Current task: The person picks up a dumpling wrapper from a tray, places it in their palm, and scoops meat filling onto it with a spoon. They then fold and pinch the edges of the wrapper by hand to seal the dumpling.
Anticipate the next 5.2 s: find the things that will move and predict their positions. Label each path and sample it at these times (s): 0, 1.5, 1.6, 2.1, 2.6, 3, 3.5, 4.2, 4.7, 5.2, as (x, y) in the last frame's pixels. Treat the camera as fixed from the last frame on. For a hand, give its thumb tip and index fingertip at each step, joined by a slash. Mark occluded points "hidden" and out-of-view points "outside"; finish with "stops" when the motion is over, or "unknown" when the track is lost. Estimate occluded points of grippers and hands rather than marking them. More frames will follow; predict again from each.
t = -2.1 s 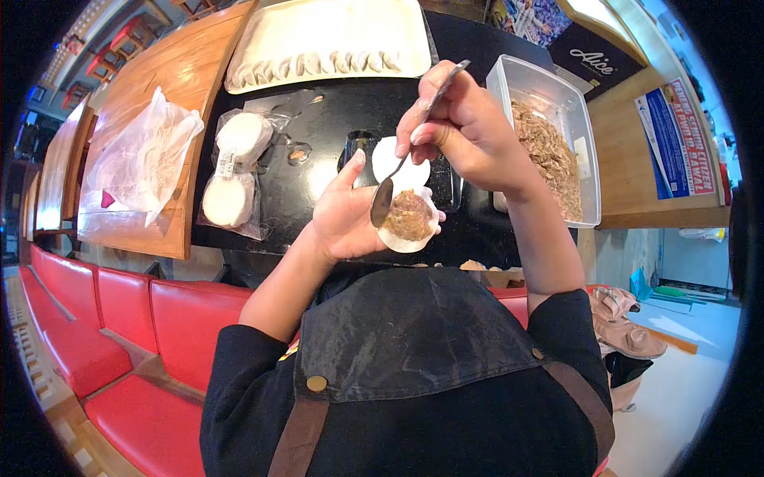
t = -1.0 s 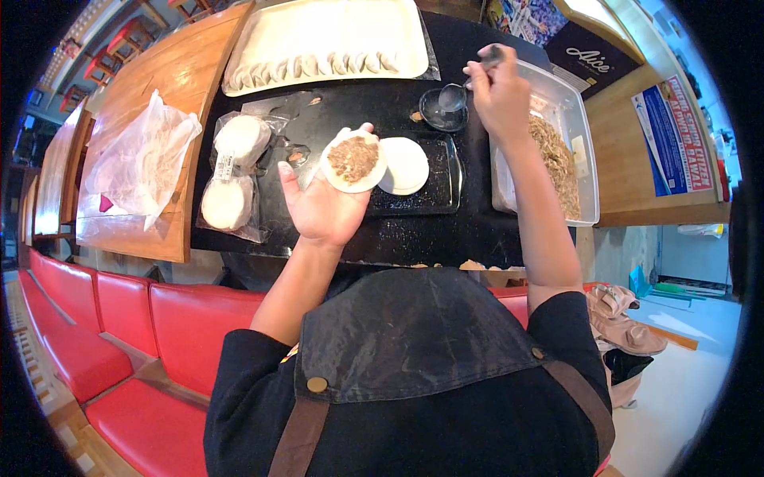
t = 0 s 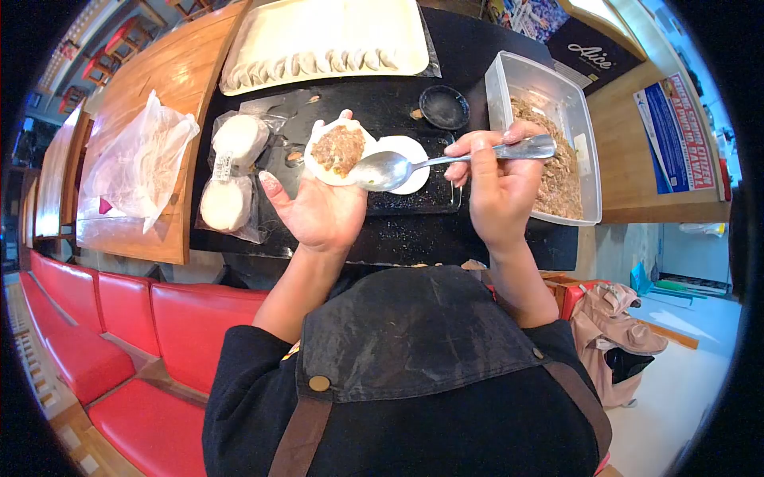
metal spoon: (449, 160) (477, 153) (472, 163) (490, 154) (487, 159) (472, 107) (488, 137) (564, 145) (535, 204) (535, 204)
dumpling wrapper with meat filling: hidden (352, 162) (354, 163) (361, 166) (369, 168) (356, 167) (363, 165) (375, 174) (391, 193) (406, 212)
right hand: (484, 133)/(505, 128) (516, 141)/(535, 138) (511, 144)/(529, 139) (529, 139)/(547, 133) (535, 134)/(551, 127) (484, 97)/(485, 92) (535, 123)/(542, 118) (588, 159)/(591, 155) (546, 239)/(542, 217) (405, 244)/(401, 191)

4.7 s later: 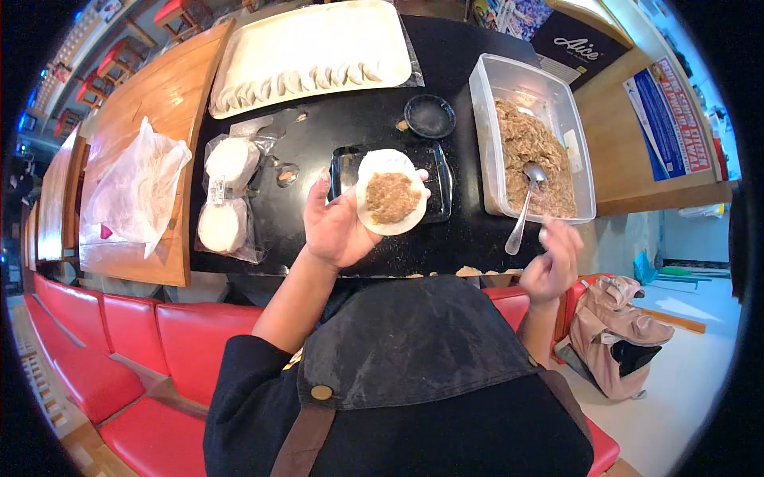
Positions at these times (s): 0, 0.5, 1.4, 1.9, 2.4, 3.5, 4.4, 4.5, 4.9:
dumpling wrapper with meat filling: (377, 210) (393, 226) (413, 224) (410, 206) (411, 198) (406, 201) (405, 200) (407, 200) (410, 206)
right hand: (538, 242)/(531, 221) (395, 257)/(389, 206) (405, 237)/(416, 190) (406, 223)/(414, 196) (410, 206)/(415, 195) (406, 203)/(410, 194) (400, 211)/(398, 200) (402, 208)/(399, 198) (397, 209)/(405, 183)

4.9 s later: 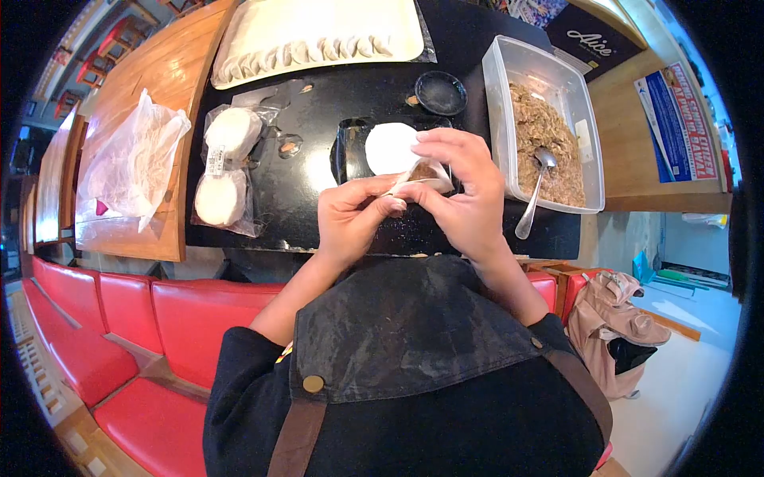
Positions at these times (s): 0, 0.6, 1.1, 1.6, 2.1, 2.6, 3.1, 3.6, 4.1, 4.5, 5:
dumpling wrapper with meat filling: (421, 179) (413, 180) (411, 185) (412, 193) (424, 194) (414, 194) (412, 196) (410, 198) (408, 199) (409, 196) (406, 202)
left hand: (401, 196)/(402, 176) (382, 183)/(388, 167) (393, 188)/(395, 175) (397, 198)/(405, 181) (411, 215)/(414, 190) (397, 203)/(399, 180) (397, 196)/(400, 180) (398, 193)/(399, 185) (407, 200)/(412, 183) (398, 194)/(399, 174) (403, 197)/(403, 188)
right hand: (408, 182)/(417, 154) (414, 196)/(419, 182) (404, 200)/(413, 190) (402, 201)/(404, 181) (412, 197)/(422, 162) (427, 203)/(430, 188) (427, 194)/(432, 186) (414, 205)/(424, 199) (417, 185)/(424, 182) (433, 191)/(434, 185) (426, 199)/(429, 190)

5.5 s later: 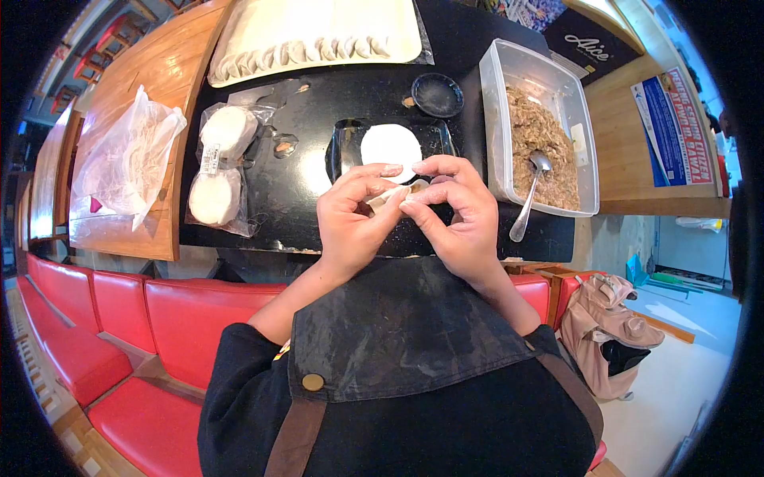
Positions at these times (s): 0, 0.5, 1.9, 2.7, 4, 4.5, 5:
dumpling wrapper with meat filling: (398, 197) (397, 202) (405, 187) (402, 193) (400, 221) (396, 192) (386, 205)
left hand: (400, 191)/(400, 182) (400, 201)/(408, 188) (406, 199)/(402, 157) (405, 200)/(401, 165) (412, 221)/(413, 197) (406, 200)/(409, 168) (406, 208)/(407, 182)
right hand: (413, 203)/(417, 196) (416, 201)/(418, 188) (402, 190)/(412, 164) (400, 198)/(406, 171) (394, 224)/(386, 190) (412, 188)/(413, 163) (393, 208)/(388, 189)

